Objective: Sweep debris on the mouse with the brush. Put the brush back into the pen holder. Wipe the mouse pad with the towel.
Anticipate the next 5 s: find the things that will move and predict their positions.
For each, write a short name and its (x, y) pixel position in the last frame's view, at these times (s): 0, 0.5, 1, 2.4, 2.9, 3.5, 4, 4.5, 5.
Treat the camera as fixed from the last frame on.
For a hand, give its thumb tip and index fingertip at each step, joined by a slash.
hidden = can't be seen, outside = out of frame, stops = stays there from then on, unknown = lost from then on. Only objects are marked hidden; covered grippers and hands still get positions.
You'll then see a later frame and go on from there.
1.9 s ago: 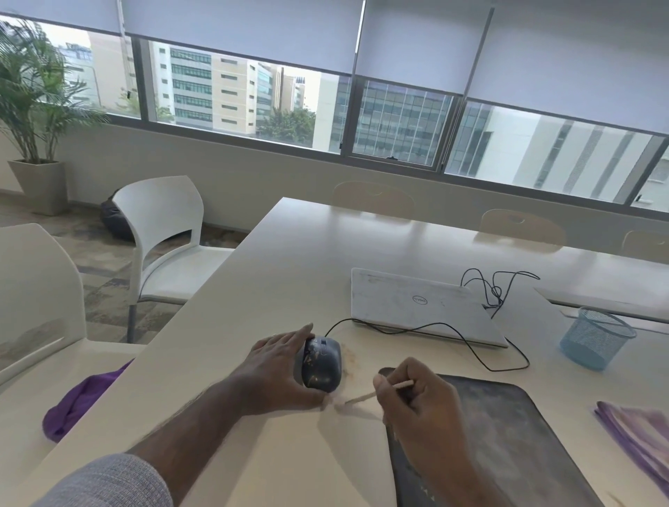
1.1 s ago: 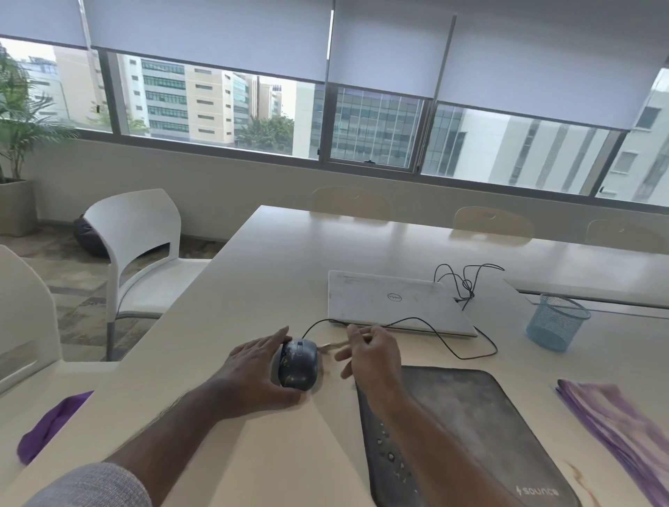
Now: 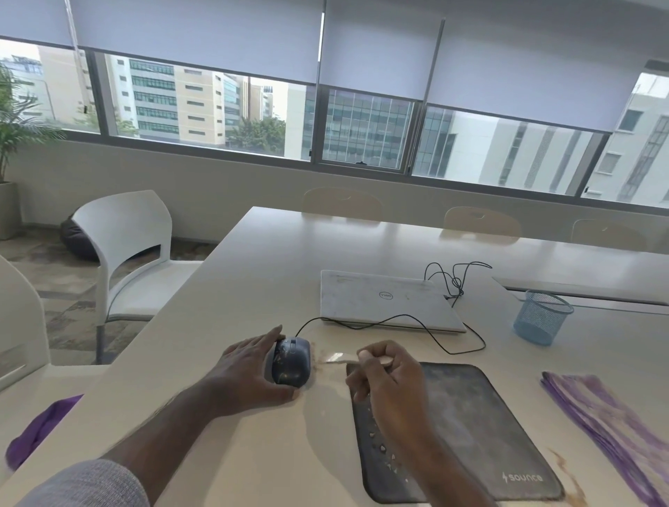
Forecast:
small wooden-handled brush: (353, 360) (373, 358) (469, 357) (595, 291) (551, 308) (557, 314) stops
purple and white towel: (610, 429) (610, 429) (610, 429) (610, 429) (610, 429) (610, 429) (610, 429) outside outside
left hand: (297, 391)/(280, 322) (297, 395)/(280, 320) (279, 349)/(268, 320) (530, 356)/(510, 334) (528, 356)/(509, 333) (528, 356)/(509, 332) (548, 348)/(542, 345) (621, 416)/(588, 396) (644, 408)/(573, 355)
right hand: (364, 352)/(358, 362) (384, 358)/(377, 359) (487, 361)/(487, 357) (614, 282)/(620, 285) (560, 289)/(566, 291) (614, 317)/(621, 315) (655, 367)/(660, 374) (627, 409)/(638, 415) (659, 388)/(665, 389)

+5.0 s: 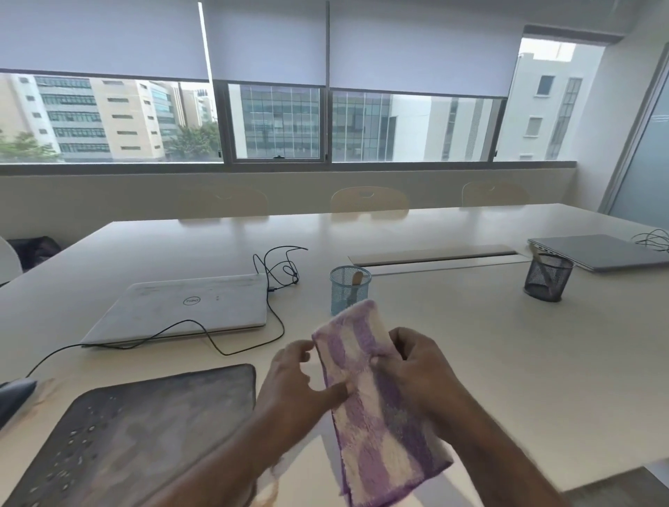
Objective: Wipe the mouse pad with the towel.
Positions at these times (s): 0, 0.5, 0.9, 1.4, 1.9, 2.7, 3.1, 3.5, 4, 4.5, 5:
purple and white towel: (376, 402) (373, 414) (340, 408) (250, 385) (172, 395) (165, 441) (175, 415) (176, 406) (151, 425) (142, 430) (137, 444)
left hand: (356, 382)/(315, 336) (354, 395)/(347, 402) (331, 354)/(327, 367) (203, 334)/(237, 356) outside/(27, 420) (17, 457)/(50, 415) (16, 459)/(51, 416) stops
right hand: (373, 357)/(373, 357) (373, 365)/(370, 349) (326, 355)/(319, 334) (236, 342)/(221, 325) (130, 371)/(127, 357) (93, 431)/(99, 405) (101, 412)/(100, 399) (105, 408)/(96, 396) (89, 408)/(74, 396) (83, 429)/(62, 422) (72, 457)/(47, 464)

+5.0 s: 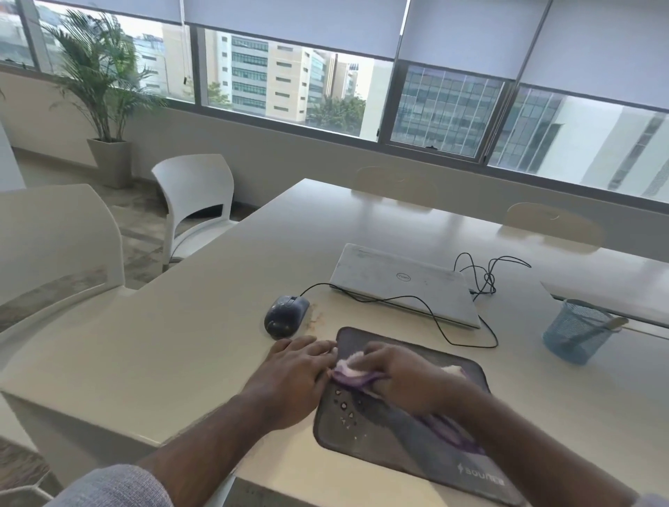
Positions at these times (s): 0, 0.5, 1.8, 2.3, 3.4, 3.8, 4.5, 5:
purple and white towel: (413, 395) (413, 389) (407, 435) (415, 438) (440, 443) (428, 442) (456, 426) (437, 428)
right hand: (368, 382)/(344, 376) (380, 368)/(356, 365) (377, 421)/(343, 413) (382, 416)/(352, 413) (361, 437)/(340, 431) (395, 405)/(364, 365) (391, 400)/(374, 385) (370, 405)/(358, 383)

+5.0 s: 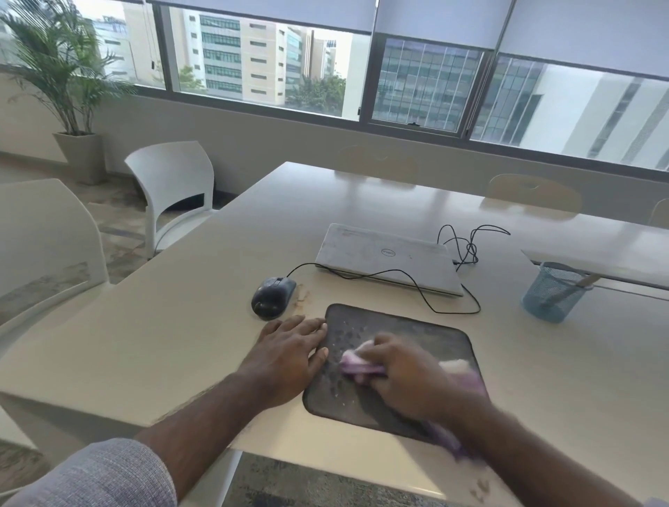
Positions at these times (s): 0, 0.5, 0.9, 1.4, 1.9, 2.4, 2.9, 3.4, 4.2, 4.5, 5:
purple and white towel: (423, 389) (401, 368) (398, 354) (444, 345) (465, 375) (488, 382) (504, 392) (511, 395) (438, 426) (484, 403) (516, 419)
right hand: (359, 373)/(346, 354) (345, 349)/(331, 338) (346, 326)/(340, 321) (374, 323)/(375, 325) (426, 316)/(416, 311) (439, 322)/(427, 325) (455, 327)/(442, 332) (447, 335)/(431, 328) (389, 420)/(367, 404) (444, 388)/(411, 384) (477, 404)/(451, 401)

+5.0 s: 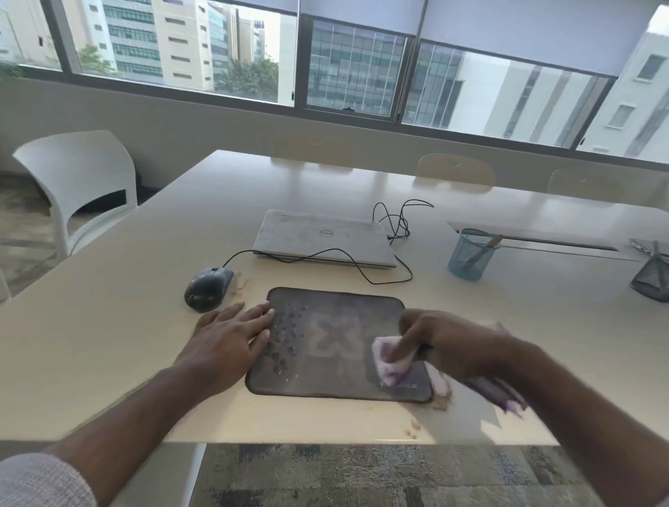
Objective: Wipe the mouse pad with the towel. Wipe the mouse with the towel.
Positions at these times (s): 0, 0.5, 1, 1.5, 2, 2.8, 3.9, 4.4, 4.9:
purple and white towel: (439, 364) (456, 333) (466, 365) (462, 393) (481, 370) (452, 328) (303, 274) (262, 260) (267, 254)
left hand: (268, 325)/(275, 303) (267, 325)/(275, 303) (268, 326)/(274, 303) (268, 327)/(274, 303) (268, 327)/(274, 304) (273, 328)/(270, 295) (231, 296)/(158, 262) (217, 296)/(153, 260) (219, 295)/(150, 264)
right hand: (407, 358)/(386, 359) (418, 297)/(392, 286) (430, 349)/(401, 346) (432, 375)/(403, 378) (447, 356)/(413, 363) (410, 311)/(381, 303) (270, 280)/(236, 260) (229, 282)/(178, 289) (220, 259)/(181, 261)

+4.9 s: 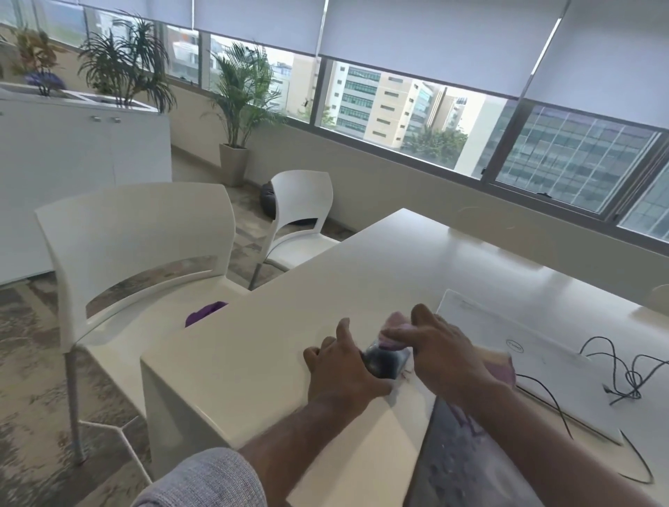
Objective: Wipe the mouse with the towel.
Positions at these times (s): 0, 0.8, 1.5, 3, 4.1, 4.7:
purple and white towel: (465, 361) (443, 363) (446, 357) (440, 363) (431, 383) (441, 363)
left hand: (396, 376)/(346, 313) (387, 377)/(333, 311) (386, 378)/(331, 312) (399, 371)/(340, 310) stops
right hand: (411, 340)/(376, 326) (387, 372)/(353, 370) (380, 367)/(353, 367) (389, 332)/(372, 324) (383, 332)/(366, 340) (374, 353)/(364, 349)

